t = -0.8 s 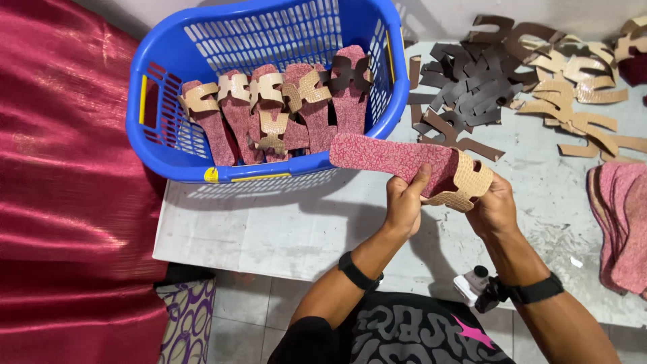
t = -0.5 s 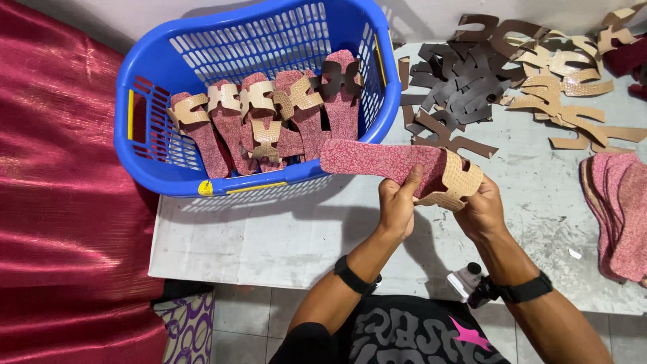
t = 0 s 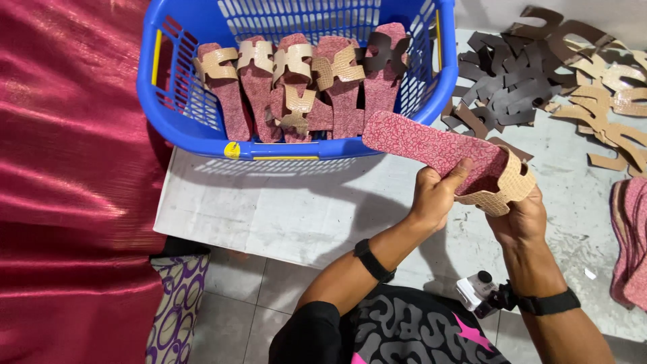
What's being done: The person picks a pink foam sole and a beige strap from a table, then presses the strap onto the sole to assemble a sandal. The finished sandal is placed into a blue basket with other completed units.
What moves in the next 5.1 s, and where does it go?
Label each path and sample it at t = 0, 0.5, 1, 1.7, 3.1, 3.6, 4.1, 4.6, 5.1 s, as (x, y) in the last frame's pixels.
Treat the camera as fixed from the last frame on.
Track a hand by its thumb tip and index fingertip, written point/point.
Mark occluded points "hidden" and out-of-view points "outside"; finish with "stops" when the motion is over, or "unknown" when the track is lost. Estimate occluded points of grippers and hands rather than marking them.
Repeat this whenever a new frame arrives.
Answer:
pink sandal with beige textured strap: (452, 157) (453, 135) (447, 144) (444, 138) (371, 46) outside (256, 62) (262, 72) (265, 87)
left hand: (468, 164)/(474, 161) (469, 141)/(475, 140) (465, 152)/(466, 146) (464, 146)/(467, 144) (331, 138)/(334, 112) (205, 112)/(202, 96) (195, 125)/(196, 117) (196, 128)/(196, 120) (202, 128)/(203, 122)
right hand: (504, 176)/(498, 154) (502, 162)/(502, 136) (499, 172)/(499, 150) (499, 166)/(497, 146) (452, 20)/(431, 8) outside (256, 7)/(254, 11) (264, 25)/(264, 26) (269, 40)/(276, 38)

